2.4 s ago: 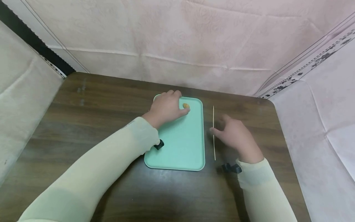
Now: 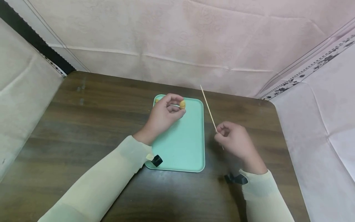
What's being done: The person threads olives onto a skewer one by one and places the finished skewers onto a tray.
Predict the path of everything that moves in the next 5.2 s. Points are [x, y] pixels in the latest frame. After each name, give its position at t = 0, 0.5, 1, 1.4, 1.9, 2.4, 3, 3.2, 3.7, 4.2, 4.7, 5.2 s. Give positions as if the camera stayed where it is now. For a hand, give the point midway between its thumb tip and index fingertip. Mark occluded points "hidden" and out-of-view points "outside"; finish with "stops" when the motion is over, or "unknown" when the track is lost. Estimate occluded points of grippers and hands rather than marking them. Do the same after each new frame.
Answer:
thin wooden skewer: [212, 118] [202, 121] [193, 122] [193, 123] [191, 124] [187, 120] [190, 122] [190, 122] [188, 119] [185, 115] [183, 108] [185, 106]
yellow-green olive: [183, 104] [171, 100] [166, 98] [167, 99] [166, 101] [169, 105] [183, 115] [186, 118] [191, 121] [191, 121] [190, 116] [193, 114]
left hand: [183, 105] [171, 100] [166, 98] [167, 100] [167, 102] [169, 106] [183, 116] [186, 119] [190, 122] [191, 121] [191, 119] [188, 116]
right hand: [216, 134] [214, 135] [207, 137] [206, 138] [204, 137] [203, 136] [200, 135] [200, 134] [198, 131] [198, 130] [194, 121] [196, 118]

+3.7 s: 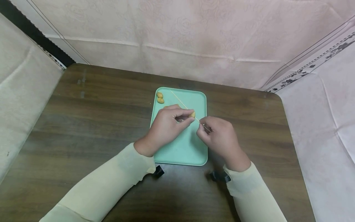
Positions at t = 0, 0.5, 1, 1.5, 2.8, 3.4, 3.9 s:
thin wooden skewer: [190, 113] [187, 109] [185, 102] [187, 99] [194, 99] [192, 98] [191, 99]
yellow-green olive: [193, 115] [194, 115] [193, 110] [195, 108] [202, 105] stops
yellow-green olive: hidden hidden hidden hidden [176, 103] [164, 90] [159, 86]
left hand: [193, 116] [194, 116] [193, 113] [191, 110] [176, 104] [165, 90] [158, 86]
right hand: [201, 126] [200, 124] [197, 115] [199, 112] [204, 111] stops

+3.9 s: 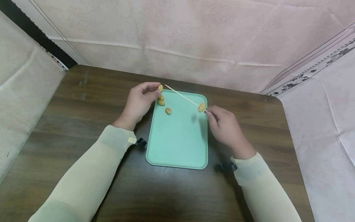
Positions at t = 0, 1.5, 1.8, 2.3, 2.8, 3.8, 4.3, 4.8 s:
thin wooden skewer: [192, 102] [187, 106] [187, 106] [187, 105] [185, 104] stops
yellow-green olive: [201, 107] [196, 112] [195, 112] [196, 111] [194, 110] stops
yellow-green olive: [160, 88] [161, 90] [161, 89] [162, 89] [165, 91] [181, 101] [185, 105] [186, 105]
left hand: [159, 88] [161, 90] [161, 90] [162, 89] [165, 92] [180, 102] [185, 107] [186, 106]
right hand: [204, 113] [200, 117] [200, 116] [201, 115] [199, 114] stops

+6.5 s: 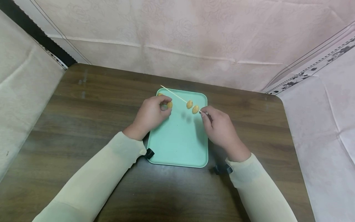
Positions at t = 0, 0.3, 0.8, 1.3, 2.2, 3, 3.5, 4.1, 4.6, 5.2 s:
yellow-green olive: [170, 105] [169, 100] [160, 89] [156, 87] [157, 88] [160, 89] [167, 93] [173, 97] [175, 99] [178, 101]
left hand: [170, 105] [169, 100] [159, 89] [155, 86] [157, 88] [159, 89] [166, 93] [172, 97] [176, 100] [178, 102]

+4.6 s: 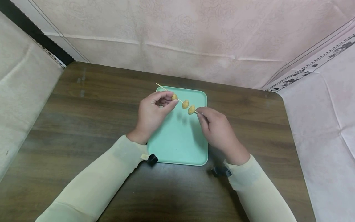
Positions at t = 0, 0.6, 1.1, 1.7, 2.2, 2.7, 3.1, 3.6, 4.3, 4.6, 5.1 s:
yellow-green olive: [175, 97] [177, 99] [178, 100] [180, 102] [182, 104] stops
yellow-green olive: [161, 100] [161, 100] [161, 100] [161, 100] [161, 100] [161, 100] [161, 100] [162, 99] [159, 90] stops
left hand: [175, 98] [178, 100] [178, 101] [178, 103] [164, 102] [160, 101] [160, 101] [161, 100] [159, 91] stops

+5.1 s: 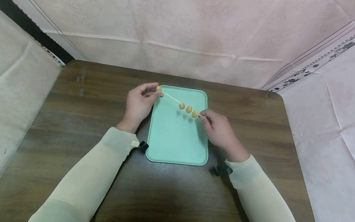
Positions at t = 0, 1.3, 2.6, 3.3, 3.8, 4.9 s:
yellow-green olive: [159, 88] [164, 93] [173, 98] [179, 98] [181, 97] [180, 101]
left hand: [158, 89] [165, 93] [174, 98] [166, 93] [160, 94] [161, 89]

